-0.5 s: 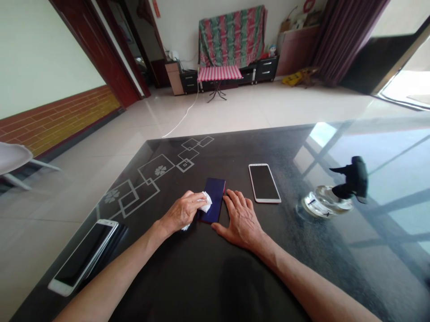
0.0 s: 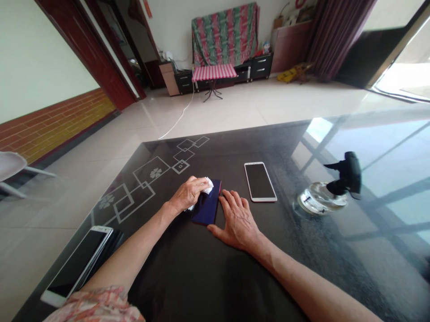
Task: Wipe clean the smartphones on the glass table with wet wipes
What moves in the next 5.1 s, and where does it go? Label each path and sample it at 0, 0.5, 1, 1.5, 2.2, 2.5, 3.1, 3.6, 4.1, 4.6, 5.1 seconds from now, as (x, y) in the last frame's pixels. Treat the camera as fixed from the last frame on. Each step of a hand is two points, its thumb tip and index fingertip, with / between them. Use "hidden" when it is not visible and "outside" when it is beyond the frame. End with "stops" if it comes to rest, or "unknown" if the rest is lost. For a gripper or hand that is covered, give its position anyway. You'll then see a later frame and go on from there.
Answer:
crumpled white wet wipe: (206, 187) (212, 187) (211, 198) (210, 195) (209, 204) (204, 210) (208, 210) (203, 219) (197, 217) (190, 218) (195, 202)
left hand: (202, 187)/(212, 187) (206, 189)/(217, 189) (206, 197)/(218, 199) (204, 196)/(215, 199) (202, 205)/(214, 208) (196, 210)/(209, 214) (201, 212)/(212, 214) (196, 220)/(209, 223) (191, 219)/(202, 222) (182, 220)/(193, 221) (189, 204)/(199, 206)

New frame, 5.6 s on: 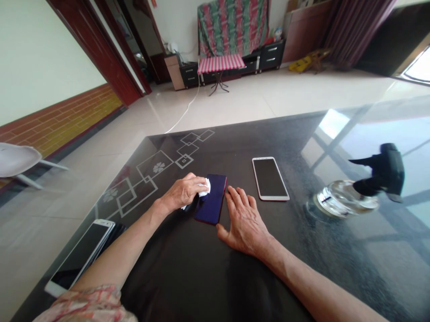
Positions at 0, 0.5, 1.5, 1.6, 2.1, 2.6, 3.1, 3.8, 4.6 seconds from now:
crumpled white wet wipe: (204, 188) (201, 190) (211, 178) (212, 178) (213, 179) (217, 177) (216, 177) stops
left hand: (197, 186)/(208, 190) (195, 189)/(206, 193) (206, 178)/(214, 179) (208, 178)/(215, 180) (209, 179)/(217, 181) (212, 176)/(220, 179) (212, 177)/(221, 180) (215, 179)/(224, 182) (214, 180)/(224, 185)

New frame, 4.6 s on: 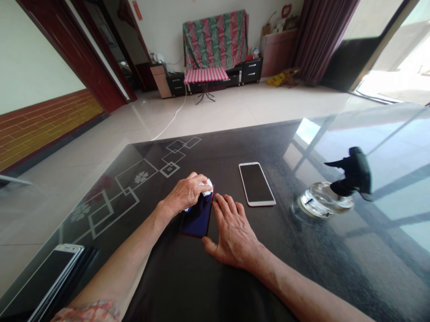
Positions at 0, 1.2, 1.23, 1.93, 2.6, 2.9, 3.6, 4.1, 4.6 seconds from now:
crumpled white wet wipe: (206, 188) (203, 199) (203, 200) (200, 210) (199, 217) (200, 218) (197, 225) (196, 232) (192, 229)
left hand: (201, 188)/(211, 193) (199, 200)/(206, 208) (199, 201)/(206, 209) (197, 211)/(201, 221) (196, 218)/(204, 222) (195, 220)/(206, 223) (192, 226)/(203, 233) (195, 233)/(201, 242) (188, 228)/(193, 240)
right hand: (204, 238)/(213, 203) (205, 237)/(212, 203) (205, 237)/(212, 203) (206, 238)/(213, 203) (206, 237)/(212, 203) (206, 236)/(212, 203) (220, 222)/(212, 204) (222, 221)/(213, 203) (221, 194)/(211, 180)

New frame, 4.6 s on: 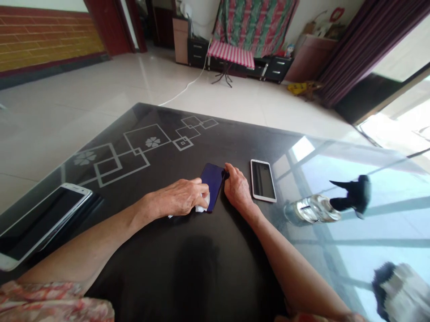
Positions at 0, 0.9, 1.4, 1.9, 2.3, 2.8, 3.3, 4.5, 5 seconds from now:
crumpled white wet wipe: (202, 203) (194, 193) (195, 203) (201, 205) (206, 209) (202, 205) (201, 203) (193, 193) (198, 186)
left hand: (200, 201)/(201, 212) (189, 191)/(192, 202) (194, 202)/(195, 212) (196, 204)/(197, 213) (201, 208)/(201, 215) (200, 206)/(200, 215) (201, 204)/(202, 214) (191, 190)/(193, 200) (194, 184)/(199, 192)

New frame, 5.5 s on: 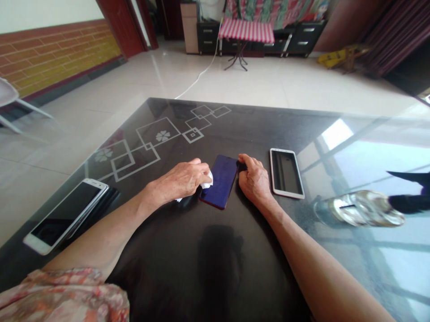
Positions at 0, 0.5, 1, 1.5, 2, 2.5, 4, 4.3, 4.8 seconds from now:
crumpled white wet wipe: (206, 180) (211, 172) (212, 169) (216, 159) (216, 157) (215, 158) (212, 162) (217, 155) (216, 156)
left hand: (202, 177)/(207, 185) (204, 172)/(212, 176) (207, 168)/(216, 173) (210, 159)/(219, 164) (211, 157)/(218, 163) (209, 157)/(216, 164) (207, 159)/(214, 169) (211, 155)/(220, 161) (210, 156)/(219, 162)

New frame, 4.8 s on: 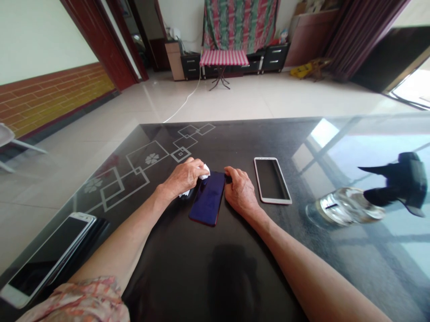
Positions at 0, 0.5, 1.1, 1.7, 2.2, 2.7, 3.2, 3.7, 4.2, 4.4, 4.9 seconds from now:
crumpled white wet wipe: (204, 172) (205, 175) (211, 171) (212, 172) (217, 174) (214, 187) (202, 199) (208, 191) (202, 195) (207, 182) (210, 187)
left hand: (197, 172)/(207, 177) (201, 175)/(209, 181) (206, 172)/(216, 175) (210, 174)/(218, 178) (213, 175)/(222, 179) (210, 183)/(216, 190) (196, 200)/(207, 205) (204, 191)/(212, 199) (197, 193)/(205, 203) (202, 183)/(211, 187) (207, 187)/(215, 194)

